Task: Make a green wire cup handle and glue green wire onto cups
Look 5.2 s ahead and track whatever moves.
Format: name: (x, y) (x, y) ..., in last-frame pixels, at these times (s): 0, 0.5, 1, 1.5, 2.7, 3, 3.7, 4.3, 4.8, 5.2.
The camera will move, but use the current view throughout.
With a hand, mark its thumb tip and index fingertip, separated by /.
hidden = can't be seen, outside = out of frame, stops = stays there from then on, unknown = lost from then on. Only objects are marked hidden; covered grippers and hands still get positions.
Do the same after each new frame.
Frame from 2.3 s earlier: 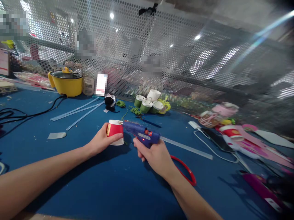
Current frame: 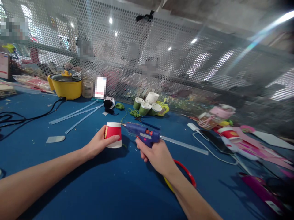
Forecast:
red and white paper cup: (113, 134) (112, 131) (112, 131) (113, 132) (123, 145) (133, 141) (128, 144) (118, 147) stops
blue hot glue gun: (144, 134) (149, 130) (150, 129) (155, 126) (150, 134) stops
green wire strand: (124, 117) (124, 117) (124, 117) (124, 117) (124, 117) (124, 117) (129, 123) (132, 124) (131, 127) (125, 126)
left hand: (119, 135)/(116, 130) (116, 130)/(116, 128) (116, 130)/(115, 127) (116, 131)/(115, 128) (127, 152)/(124, 135) (125, 147)/(124, 134) (118, 123)/(116, 125) (130, 123)/(132, 118) (122, 135)/(118, 137) (110, 142)/(108, 146)
right hand: (136, 139)/(140, 148) (142, 135)/(141, 142) (145, 134)/(143, 134) (155, 123)/(147, 130) (124, 149)/(123, 135) (134, 138)/(133, 130) (125, 147)/(128, 132) (131, 131)/(128, 117) (132, 140)/(131, 142) (126, 152)/(126, 157)

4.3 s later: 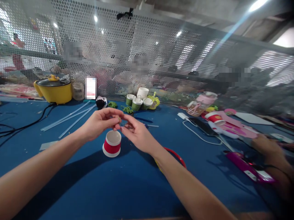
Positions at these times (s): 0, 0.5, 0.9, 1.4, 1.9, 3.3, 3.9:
left hand: (120, 120)/(121, 115) (113, 132)/(110, 134) (103, 140)/(102, 144) (105, 141)/(101, 146) (104, 140)/(103, 143) (106, 140)/(105, 141) (107, 138)/(106, 140)
right hand: (122, 126)/(118, 114) (123, 135)/(123, 137) (119, 147)/(120, 152) (120, 146)/(123, 152) (121, 146)/(123, 151) (123, 140)/(124, 145) (123, 139)/(125, 144)

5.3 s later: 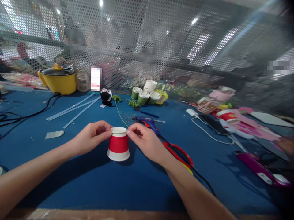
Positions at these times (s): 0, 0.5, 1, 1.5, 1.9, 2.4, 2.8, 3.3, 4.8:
left hand: (112, 132)/(110, 135) (112, 132)/(109, 136) (112, 131)/(109, 135) (111, 130)/(108, 134) (112, 131)/(109, 135) (112, 131)/(108, 136) (112, 130)/(108, 135) (112, 131)/(114, 129) (114, 135)/(117, 127)

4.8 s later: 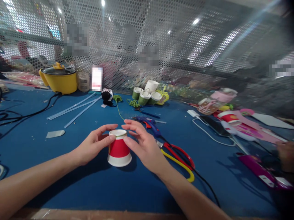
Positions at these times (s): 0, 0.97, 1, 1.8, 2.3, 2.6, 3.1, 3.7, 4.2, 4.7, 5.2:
red and white paper cup: (119, 148) (120, 149) (120, 150) (119, 150) (120, 150) (120, 150) (119, 151) (117, 151) (115, 138) (113, 130) (109, 128)
blue hot glue gun: (149, 123) (149, 123) (149, 123) (149, 123) (149, 123) (149, 123) (149, 123) (149, 123) (149, 123) (149, 123) (164, 115)
left hand: (115, 135)/(118, 127) (117, 138)/(120, 129) (117, 138)/(121, 129) (116, 138)/(120, 128) (116, 137)/(121, 128) (116, 137)/(120, 128) (112, 134)/(120, 127) (112, 133)/(119, 127) (117, 141)/(117, 128) (116, 130)/(115, 122) (109, 123)/(109, 112)
right hand: (126, 136)/(123, 128) (122, 140)/(119, 139) (122, 140)/(119, 139) (122, 140)/(118, 139) (121, 141)/(118, 139) (121, 141)/(117, 138) (124, 140)/(121, 129) (126, 136)/(125, 134) (136, 125)/(133, 123) (152, 130)/(154, 130) (154, 122)/(158, 130)

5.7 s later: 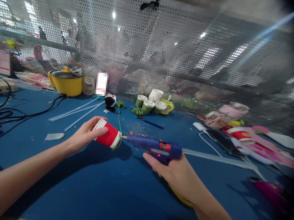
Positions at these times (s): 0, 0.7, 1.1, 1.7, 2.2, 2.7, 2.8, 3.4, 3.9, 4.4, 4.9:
blue hot glue gun: (158, 149) (155, 145) (157, 140) (155, 139) (155, 138) (155, 139) (152, 140) (156, 144) (154, 143) (153, 139) (153, 138)
right hand: (145, 155)/(144, 154) (145, 152)/(146, 157) (147, 146)/(146, 154) (145, 145)/(145, 153) (145, 144)/(144, 154) (144, 145)/(143, 154) (143, 146)/(142, 155) (143, 150)/(144, 156) (142, 149)/(147, 157) (143, 146)/(142, 155) (143, 145)/(141, 154)

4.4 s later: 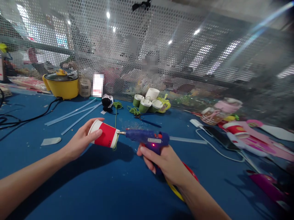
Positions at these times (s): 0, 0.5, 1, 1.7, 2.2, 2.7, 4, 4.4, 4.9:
right hand: (140, 147)/(140, 155) (140, 145)/(139, 154) (140, 145)/(138, 155) (142, 141)/(141, 150) (143, 143)/(142, 152) (144, 148)/(145, 157) (141, 149)/(143, 155) (140, 150)/(143, 155) (142, 148)/(144, 155)

